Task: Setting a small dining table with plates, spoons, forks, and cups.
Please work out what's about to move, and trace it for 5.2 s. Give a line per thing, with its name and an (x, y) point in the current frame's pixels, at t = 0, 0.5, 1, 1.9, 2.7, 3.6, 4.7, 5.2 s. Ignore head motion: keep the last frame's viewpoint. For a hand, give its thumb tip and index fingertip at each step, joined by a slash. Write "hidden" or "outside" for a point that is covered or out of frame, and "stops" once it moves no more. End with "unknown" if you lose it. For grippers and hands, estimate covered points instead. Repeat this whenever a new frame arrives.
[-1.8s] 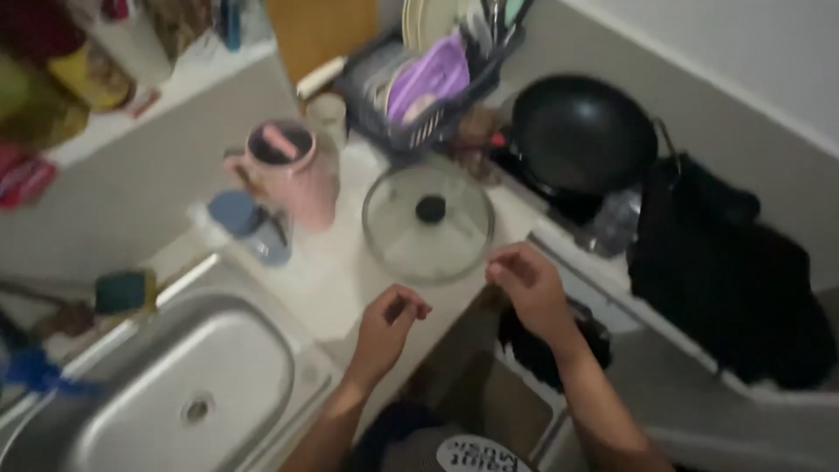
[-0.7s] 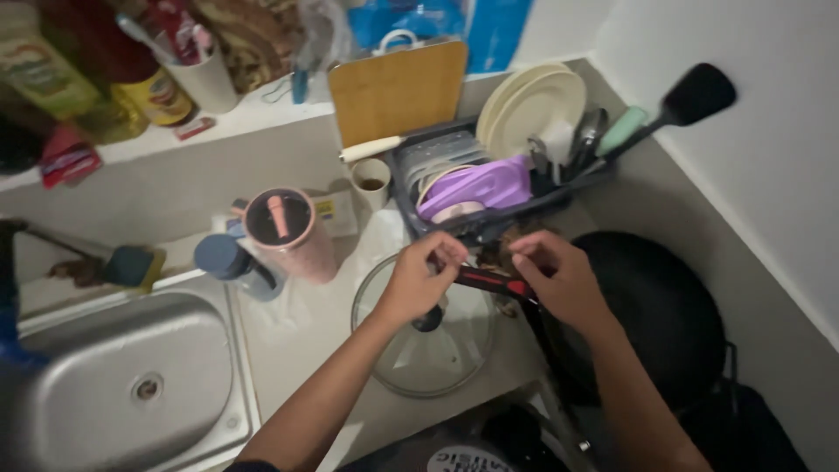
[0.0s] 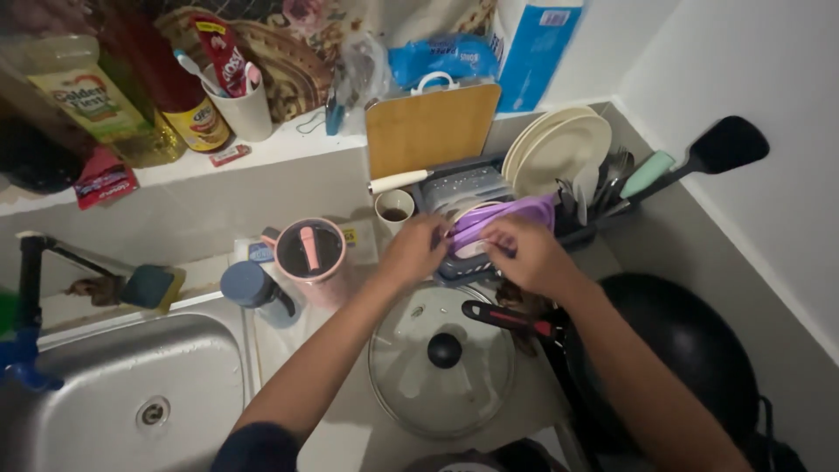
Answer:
metal spoon: hidden hidden (585, 177) (570, 177) (563, 188) (310, 409) outside hidden
left hand: (448, 241)/(447, 230) (505, 219)/(504, 212) (515, 218)/(522, 205) (514, 224)/(522, 211) (526, 237)/(531, 203) (291, 471)/(305, 465) outside unknown
right hand: (486, 250)/(486, 239) (595, 201)/(600, 190) (583, 189)/(599, 178) (572, 189)/(578, 181) (563, 196)/(574, 187) (309, 424)/(316, 441) outside unknown

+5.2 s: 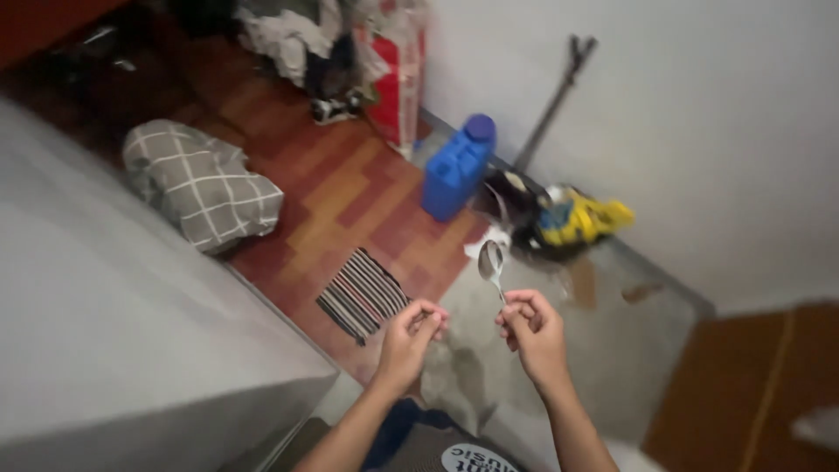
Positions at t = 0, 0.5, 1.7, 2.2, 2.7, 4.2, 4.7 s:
metal spoon: (499, 290) (447, 147) outside outside outside outside outside
left hand: (438, 317)/(444, 319) (417, 166)/(421, 170) outside outside outside outside outside
right hand: (509, 307)/(508, 299) (456, 153)/(448, 150) outside outside outside outside outside

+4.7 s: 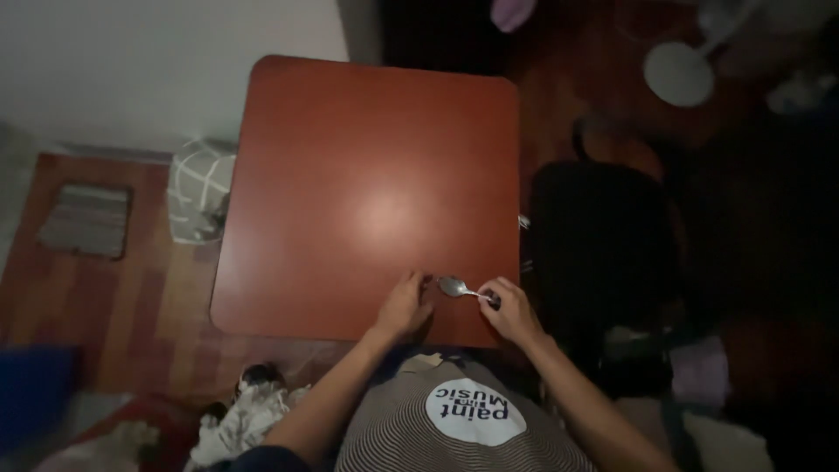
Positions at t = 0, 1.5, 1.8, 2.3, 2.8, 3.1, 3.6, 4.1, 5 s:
metal spoon: (473, 294) (476, 244) (465, 235) (441, 247) (500, 314) hidden hidden hidden hidden
left hand: (428, 303)/(427, 276) (437, 261)/(434, 253) (429, 257)/(428, 248) (389, 284)/(384, 276) (305, 414)/(319, 394) outside outside outside outside
right hand: (481, 299)/(483, 293) (484, 246)/(484, 240) (474, 237)/(473, 231) (445, 256)/(440, 239) (417, 261)/(405, 271) (352, 381)/(339, 399) outside outside outside

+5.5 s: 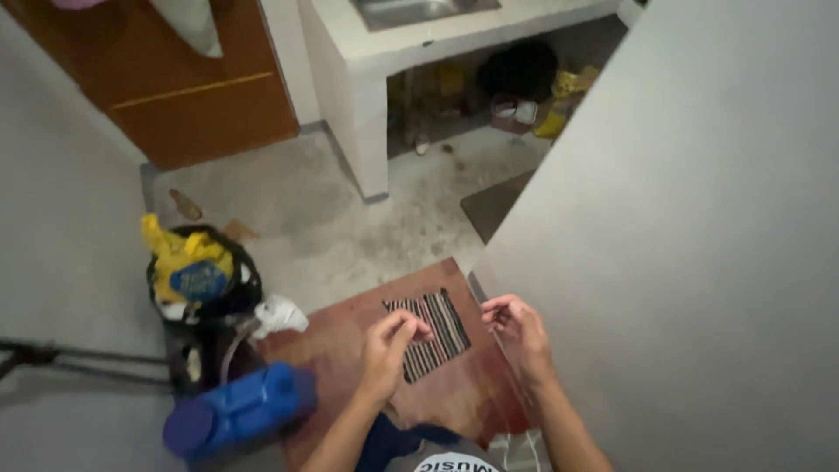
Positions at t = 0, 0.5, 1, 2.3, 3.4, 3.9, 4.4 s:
left hand: (411, 321)/(422, 333) (380, 181)/(388, 192) (463, 39)/(465, 52) outside outside outside outside
right hand: (517, 304)/(490, 306) (475, 173)/(455, 178) (539, 53)/(527, 59) outside outside outside outside

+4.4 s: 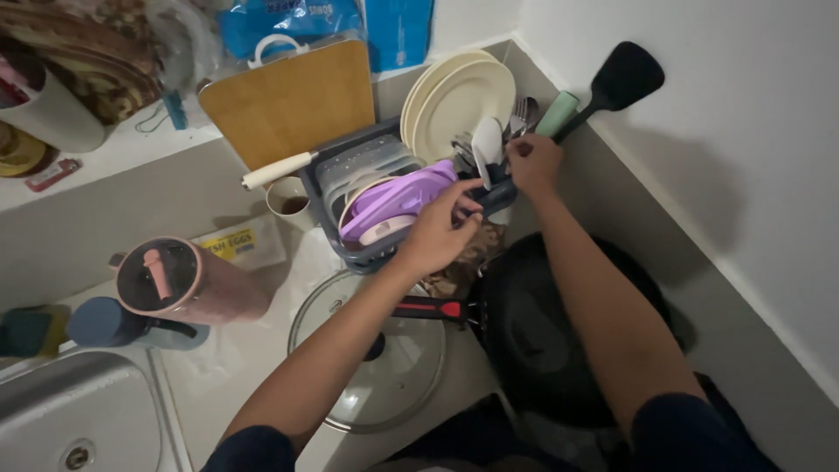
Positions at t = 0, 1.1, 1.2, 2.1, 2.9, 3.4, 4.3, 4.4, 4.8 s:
metal fork: (515, 132) (294, 344) (221, 401) outside hidden hidden hidden hidden hidden
left hand: (478, 218)/(480, 181) (267, 383)/(273, 357) (196, 445)/(206, 421) outside unknown
right hand: (508, 145)/(512, 145) (304, 340)/(300, 338) (245, 400)/(241, 398) outside unknown

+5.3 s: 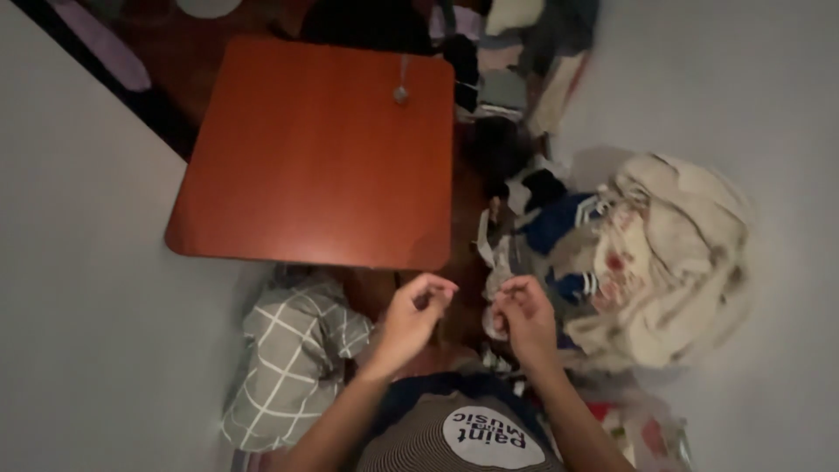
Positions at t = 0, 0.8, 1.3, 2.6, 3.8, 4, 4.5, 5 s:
metal fork: (493, 267) (375, 81) (264, 18) outside (111, 30) (111, 33) (98, 35) (76, 19)
left hand: (447, 292)/(454, 293) (353, 137)/(356, 132) (281, 108)/(283, 100) (209, 32)/(191, 38) (205, 31)/(186, 40) (203, 32)/(185, 40) (192, 38)/(176, 43) (152, 50)/(151, 50)
right hand: (502, 296)/(504, 291) (395, 103)/(395, 101) (292, 37)/(294, 36) (148, 1)/outside (116, 32)/(114, 31) (115, 34)/(112, 34) (105, 36)/(100, 35) (153, 3)/(159, 13)

